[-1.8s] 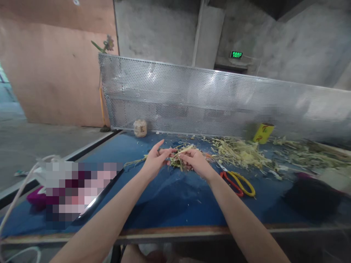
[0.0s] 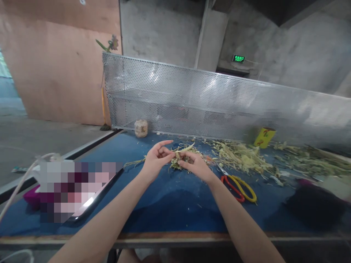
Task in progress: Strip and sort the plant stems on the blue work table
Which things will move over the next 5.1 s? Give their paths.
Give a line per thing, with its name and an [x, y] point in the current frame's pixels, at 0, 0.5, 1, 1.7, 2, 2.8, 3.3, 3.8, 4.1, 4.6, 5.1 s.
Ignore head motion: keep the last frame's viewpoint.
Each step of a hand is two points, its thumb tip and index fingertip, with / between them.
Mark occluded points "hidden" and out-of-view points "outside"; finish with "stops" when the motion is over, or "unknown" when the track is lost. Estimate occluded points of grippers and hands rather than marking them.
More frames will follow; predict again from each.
pale green plant stem: [179, 152] [180, 154] [179, 160] [182, 154] [184, 152] [179, 154] [177, 157] [178, 155] [180, 154] [179, 152] [182, 153]
left hand: [175, 154]/[172, 142] [177, 154]/[168, 136] [179, 156]/[168, 139] [181, 155]/[173, 142] [181, 157]/[173, 143] [183, 163]/[173, 143] [183, 166]/[171, 140] [180, 162]/[172, 141] [181, 160]/[170, 138] [179, 156]/[167, 138] [179, 157]/[165, 137]
right hand: [178, 162]/[176, 159] [180, 158]/[176, 161] [179, 157]/[179, 169] [181, 155]/[182, 158] [185, 151]/[182, 153] [188, 147]/[188, 155] [182, 156]/[185, 164] [180, 157]/[183, 164] [181, 156]/[183, 164] [183, 154]/[186, 162] [184, 151]/[185, 159]

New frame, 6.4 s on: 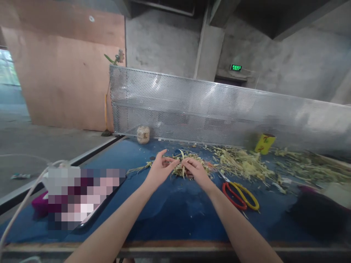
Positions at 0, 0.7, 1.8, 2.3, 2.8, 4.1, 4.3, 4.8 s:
left hand: [180, 162]/[169, 151] [175, 168]/[180, 152] [183, 169]/[169, 146] [182, 167]/[171, 145] [180, 166]/[172, 147] [182, 164]/[171, 157] [181, 164]/[172, 155] [186, 169]/[181, 156]
right hand: [182, 162]/[182, 167] [181, 166]/[183, 173] [182, 163]/[180, 170] [183, 160]/[184, 169] [182, 162]/[181, 165] [178, 171]/[181, 173] [182, 164]/[182, 167] [182, 163]/[184, 169]

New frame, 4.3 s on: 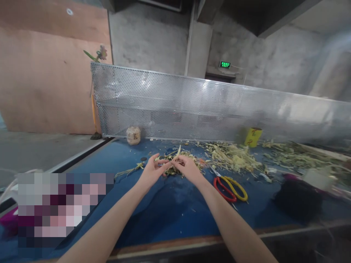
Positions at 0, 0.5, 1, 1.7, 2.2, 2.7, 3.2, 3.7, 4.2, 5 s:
pale green plant stem: [175, 159] [175, 161] [173, 162] [172, 158] [171, 160] [175, 159] [176, 159] [182, 163] [169, 169] [172, 175]
left hand: [171, 163]/[163, 155] [176, 168]/[172, 155] [173, 168]/[166, 154] [173, 163]/[165, 151] [175, 166]/[169, 154] [175, 166]/[173, 155] [178, 168]/[175, 158] [179, 178]/[179, 155] [168, 175]/[160, 156] [173, 180]/[166, 160]
right hand: [172, 163]/[172, 166] [172, 163]/[174, 168] [172, 164]/[169, 158] [174, 162]/[173, 146] [173, 162]/[169, 154] [173, 160]/[174, 164] [176, 159]/[177, 163] [184, 162]/[182, 166] [180, 177]/[176, 172] [175, 184]/[174, 169]

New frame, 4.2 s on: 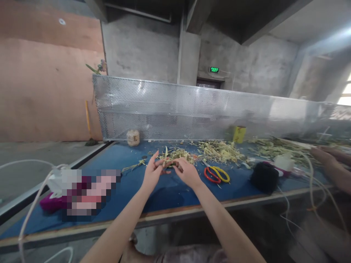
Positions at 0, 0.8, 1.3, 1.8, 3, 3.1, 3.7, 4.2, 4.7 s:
pale green plant stem: [166, 160] [169, 165] [173, 163] [176, 165] [170, 151] [170, 156] [173, 159] [175, 163] [172, 158]
left hand: [166, 164]/[159, 151] [170, 167]/[163, 153] [175, 169]/[163, 152] [178, 171]/[169, 154] [173, 156]/[168, 147] [173, 159]/[169, 148] [174, 163]/[174, 152] [173, 166]/[176, 153] [169, 157]/[167, 146]
right hand: [175, 166]/[172, 162] [171, 171]/[171, 160] [173, 166]/[170, 167] [175, 163]/[173, 165] [207, 155]/[200, 153] [208, 157]/[202, 155] [206, 154]/[203, 154] [187, 150]/[187, 150] [174, 154]/[174, 157]

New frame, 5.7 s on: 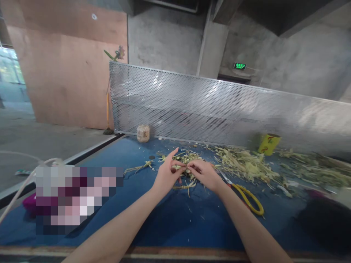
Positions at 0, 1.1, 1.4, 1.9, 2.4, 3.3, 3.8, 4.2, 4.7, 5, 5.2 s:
left hand: [186, 168]/[179, 149] [186, 172]/[183, 153] [184, 173]/[183, 153] [183, 171]/[184, 154] [183, 173]/[182, 151] [185, 175]/[186, 153] [183, 174]/[182, 150] [183, 173]/[184, 150] [183, 173]/[185, 152] [183, 172]/[184, 152] [183, 172]/[186, 155]
right hand: [189, 168]/[187, 171] [190, 170]/[190, 176] [188, 170]/[189, 178] [187, 170]/[189, 176] [189, 174]/[189, 177] [188, 173]/[187, 176] [189, 173]/[188, 177] [189, 172]/[189, 177] [189, 171]/[189, 177] [188, 171]/[187, 178] [188, 172]/[189, 181]

